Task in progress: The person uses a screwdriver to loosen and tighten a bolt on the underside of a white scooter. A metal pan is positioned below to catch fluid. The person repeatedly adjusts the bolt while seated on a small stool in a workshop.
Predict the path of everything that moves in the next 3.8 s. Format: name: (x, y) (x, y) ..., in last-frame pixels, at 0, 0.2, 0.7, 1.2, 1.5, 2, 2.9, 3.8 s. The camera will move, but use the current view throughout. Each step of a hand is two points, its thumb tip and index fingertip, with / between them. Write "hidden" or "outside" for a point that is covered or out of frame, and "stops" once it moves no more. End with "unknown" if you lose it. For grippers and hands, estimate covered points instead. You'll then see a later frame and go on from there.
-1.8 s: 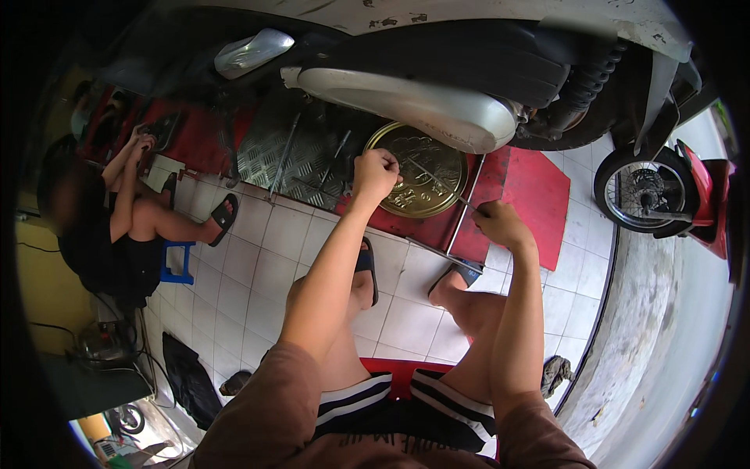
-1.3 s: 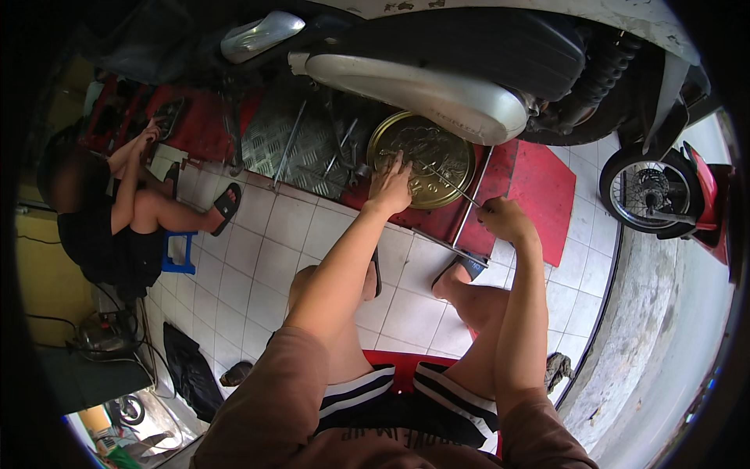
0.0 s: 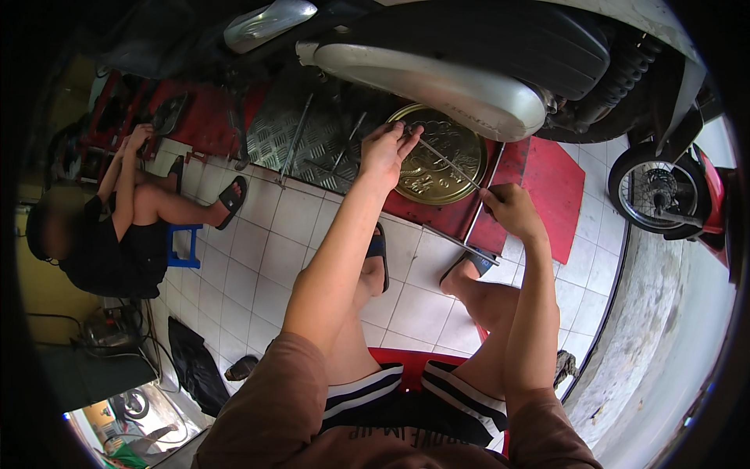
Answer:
long screwdriver with blue handle: (464, 176) (462, 174) (470, 210) (537, 213) (539, 210) (548, 229) (537, 248) (539, 249)
left hand: (400, 123)/(405, 124) (399, 123)/(404, 125) (473, 132)/(478, 129) (566, 168)/(564, 111) (566, 160)/(558, 103) (520, 191)/(511, 218) (500, 335)/(478, 325) (492, 328)/(483, 320)
right hand: (482, 192)/(487, 201) (480, 192)/(486, 198) (463, 237)/(465, 239) (516, 245)/(508, 248) (522, 239)/(516, 244) (567, 239)/(534, 253) (549, 278)/(511, 277) (537, 284)/(511, 287)

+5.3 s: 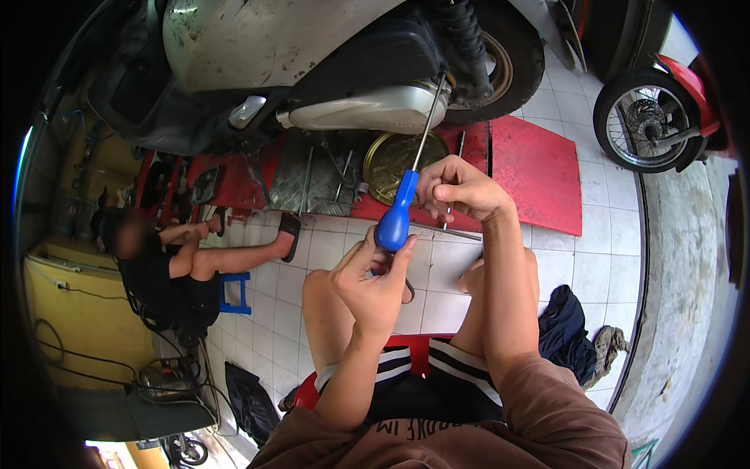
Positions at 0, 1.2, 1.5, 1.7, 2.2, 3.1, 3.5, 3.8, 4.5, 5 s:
long screwdriver with blue handle: (411, 176) (438, 177) (437, 179) (433, 180) (432, 180) (432, 176) (431, 175) (431, 178) (436, 172) (437, 175)
left hand: (406, 239)/(399, 240) (403, 236)/(447, 262) (423, 241)/(429, 257) (429, 251)/(412, 254) (401, 233)/(434, 259) (425, 241)/(437, 253) (406, 230)/(429, 247) (434, 241)/(420, 246) (406, 235)/(456, 266) (434, 236)/(440, 252)
right hand: (433, 192)/(429, 203) (437, 187)/(431, 191) (434, 186)/(433, 195) (426, 189)/(430, 200) (436, 184)/(434, 194) (448, 181)/(422, 182) (443, 180)/(416, 175) (447, 177)/(434, 185) (452, 187)/(424, 185) (448, 181)/(434, 189)

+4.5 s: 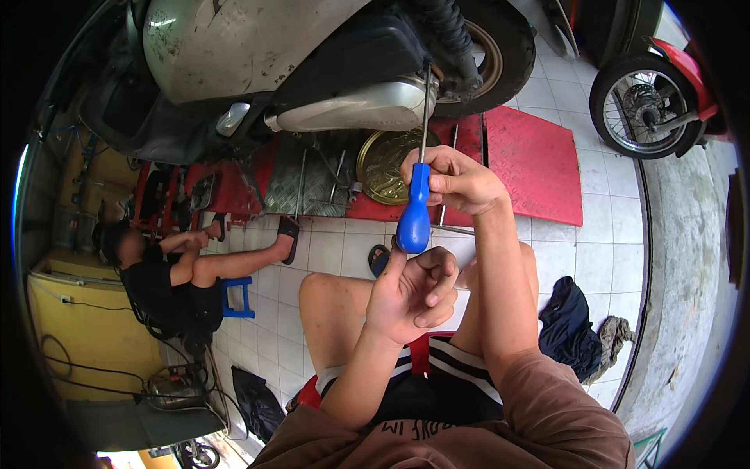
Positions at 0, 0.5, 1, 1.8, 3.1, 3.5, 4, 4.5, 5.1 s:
long screwdriver with blue handle: (421, 170) (423, 173) (427, 171) (423, 184) (431, 179) (428, 178) (437, 174) (511, 166) (502, 168)
left hand: (393, 237)/(445, 268) (422, 237)/(430, 253) (404, 233)/(453, 260) (432, 253)/(412, 255) (444, 250)/(421, 243) (404, 240)/(453, 258) (441, 245)/(454, 258) (369, 199)/(364, 194) (370, 194)/(368, 192)
right hand: (438, 185)/(409, 184) (434, 179)/(422, 187) (434, 172)/(420, 181) (401, 184)/(418, 197) (425, 165)/(425, 177) (424, 163)/(420, 176) (436, 159)/(427, 171) (510, 178)/(508, 180) (509, 179)/(506, 180)

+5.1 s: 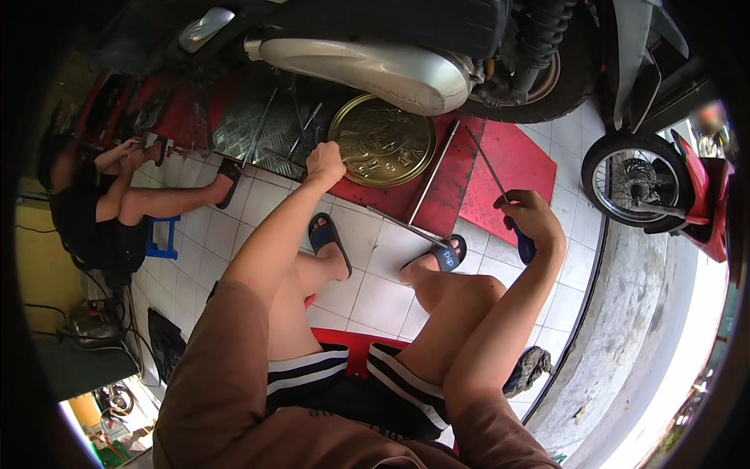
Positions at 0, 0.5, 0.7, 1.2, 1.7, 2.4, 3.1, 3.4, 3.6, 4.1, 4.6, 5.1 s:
long screwdriver with blue handle: (503, 193) (454, 199) (440, 176) (399, 153) (400, 158) (391, 158) (379, 153) (476, 153) (491, 156) (497, 165) (477, 169) (460, 138)
left hand: (337, 162)/(336, 158) (347, 151)/(357, 157) (332, 109)/(342, 115) (331, 93)/(340, 93) (334, 91)/(345, 90) (329, 89)/(339, 87) (339, 55)/(347, 59) (510, 39)/outside (515, 34)/outside (514, 32)/outside (368, 157)/(415, 194) (412, 264)/(423, 268)
right hand: (507, 208)/(501, 207) (471, 212)/(463, 218) (444, 183)/(455, 199) (415, 166)/(427, 185) (414, 167)/(426, 188) (403, 168)/(410, 188) (400, 221)/(393, 218) (460, 226)/(443, 211) (491, 226)/(456, 208) (509, 232)/(460, 212) (506, 203)/(438, 177) (485, 151)/(431, 171)

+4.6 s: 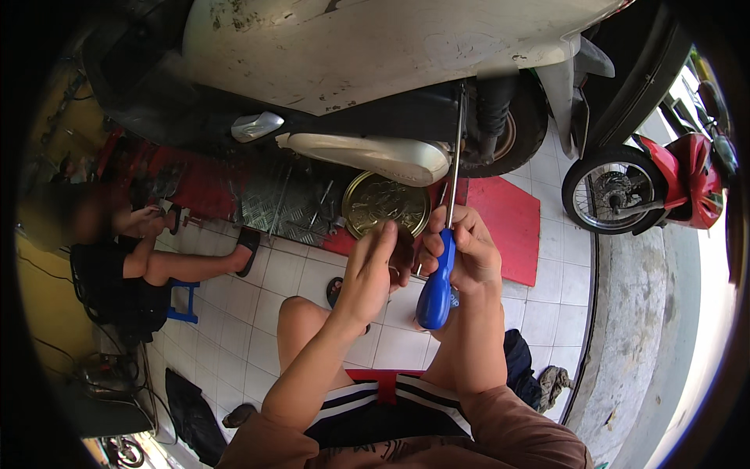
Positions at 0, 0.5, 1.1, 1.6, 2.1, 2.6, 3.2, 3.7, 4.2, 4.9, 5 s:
long screwdriver with blue handle: (450, 217) (438, 202) (458, 201) (455, 206) (452, 204) (447, 208) (442, 208) (435, 203) (448, 201) (441, 207) (443, 207)
left hand: (390, 220)/(419, 239) (423, 271)/(430, 278) (416, 261)/(462, 295) (457, 280)/(441, 299) (415, 267)/(463, 315) (455, 293)/(423, 306) (446, 284)/(414, 289) (436, 276)/(425, 287) (423, 272)/(438, 287) (442, 286)/(420, 291) (430, 281)/(442, 298)
right hand: (467, 231)/(430, 225) (454, 206)/(426, 223) (474, 197)/(441, 211) (466, 208)/(451, 230) (467, 201)/(439, 217) (449, 211)/(433, 230) (446, 209)/(433, 226) (453, 205)/(427, 223) (460, 199)/(435, 219) (443, 199)/(426, 218) (453, 200)/(434, 221)

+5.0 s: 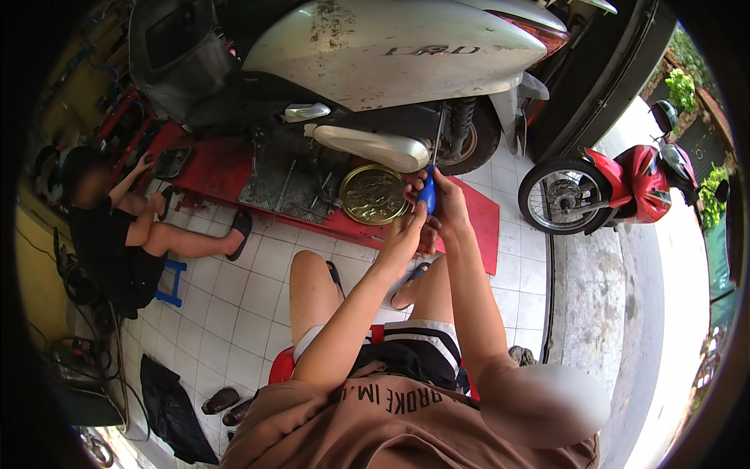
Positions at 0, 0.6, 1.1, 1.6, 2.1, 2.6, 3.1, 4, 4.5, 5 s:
left hand: (426, 206)/(432, 222) (429, 215)/(419, 214) (423, 198)/(448, 219) (429, 204)/(430, 214) (436, 207)/(422, 211) (410, 186)/(435, 197) (431, 210)/(417, 211) (440, 193)/(442, 207) (443, 194)/(432, 216) (451, 203)/(444, 221)

